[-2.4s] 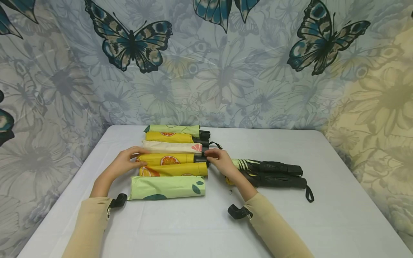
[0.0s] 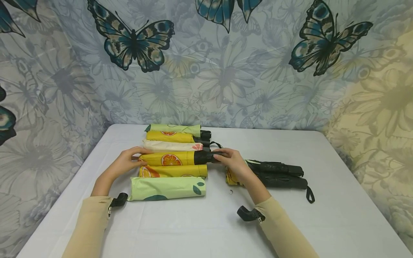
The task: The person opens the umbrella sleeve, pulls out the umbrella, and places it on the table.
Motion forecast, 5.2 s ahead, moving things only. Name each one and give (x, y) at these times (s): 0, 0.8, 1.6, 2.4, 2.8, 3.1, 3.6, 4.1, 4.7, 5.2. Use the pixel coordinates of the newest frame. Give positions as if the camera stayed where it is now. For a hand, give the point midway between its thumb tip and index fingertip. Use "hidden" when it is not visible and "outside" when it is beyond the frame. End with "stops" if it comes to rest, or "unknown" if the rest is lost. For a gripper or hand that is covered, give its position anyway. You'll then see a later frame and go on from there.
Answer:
black and green folded umbrella: (204, 157) (209, 156) (216, 155) (223, 154) (228, 153) (233, 150) (244, 148) (253, 150) (259, 153) (260, 154)
right hand: (219, 153) (228, 151) (239, 148) (255, 143) (264, 141) (270, 141) (282, 141) (293, 143) (299, 146) (298, 148)

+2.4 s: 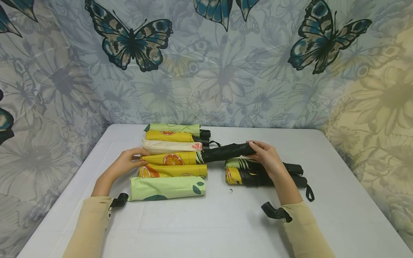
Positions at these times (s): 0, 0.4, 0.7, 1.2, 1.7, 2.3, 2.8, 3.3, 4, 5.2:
black and green folded umbrella: (223, 153) (228, 152) (233, 149) (244, 147) (252, 149) (259, 152) stops
left hand: (154, 160) (154, 160) (154, 160) (154, 160) (154, 160) (154, 160) (154, 160) (154, 160) (154, 160) (152, 148)
right hand: (254, 142) (263, 140) (270, 139) (282, 140) (292, 142) (298, 145) (297, 146) (298, 147) (300, 153) (294, 146)

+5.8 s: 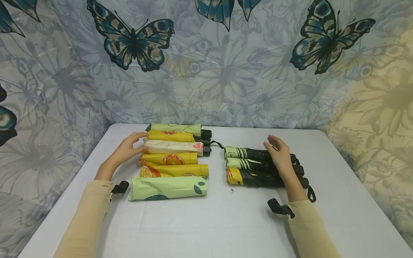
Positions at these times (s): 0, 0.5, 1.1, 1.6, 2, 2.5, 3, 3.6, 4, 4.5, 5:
right hand: (274, 138) (245, 136) (223, 140) (214, 145) (213, 148) (211, 152) (210, 154) (210, 151) (212, 149) (214, 148) (217, 146)

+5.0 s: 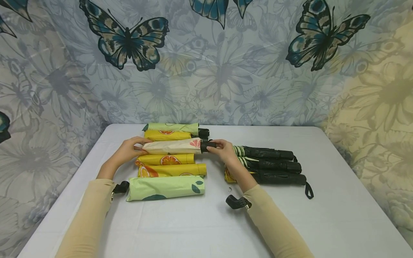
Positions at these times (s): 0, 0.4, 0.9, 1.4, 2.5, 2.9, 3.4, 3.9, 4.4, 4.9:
black and yellow folded umbrella: (208, 146) (210, 145) (211, 145) (214, 143) (222, 141) (223, 141) (224, 141) (227, 140) (234, 139) (246, 137)
right hand: (214, 145) (218, 143) (219, 143) (227, 139) (246, 134) (247, 134) (254, 133) (260, 131) (273, 130) (286, 129)

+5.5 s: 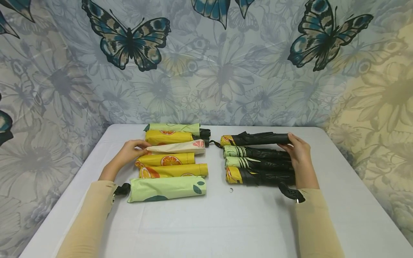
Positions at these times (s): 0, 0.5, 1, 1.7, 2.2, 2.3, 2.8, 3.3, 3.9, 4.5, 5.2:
left hand: (154, 149) (154, 149) (154, 149) (154, 149) (154, 148) (155, 147) (153, 139) (150, 133) (156, 133) (158, 135) (158, 137)
right hand: (294, 132) (295, 134) (296, 141) (297, 143) (297, 140) (297, 139) (287, 131) (267, 128) (239, 128) (221, 133) (212, 140)

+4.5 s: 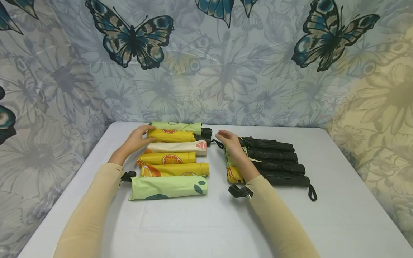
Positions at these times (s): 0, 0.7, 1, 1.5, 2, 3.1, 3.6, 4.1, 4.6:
right hand: (223, 132) (214, 140) (214, 143) (211, 146) (211, 141) (214, 135) (217, 134) (220, 133) (224, 132)

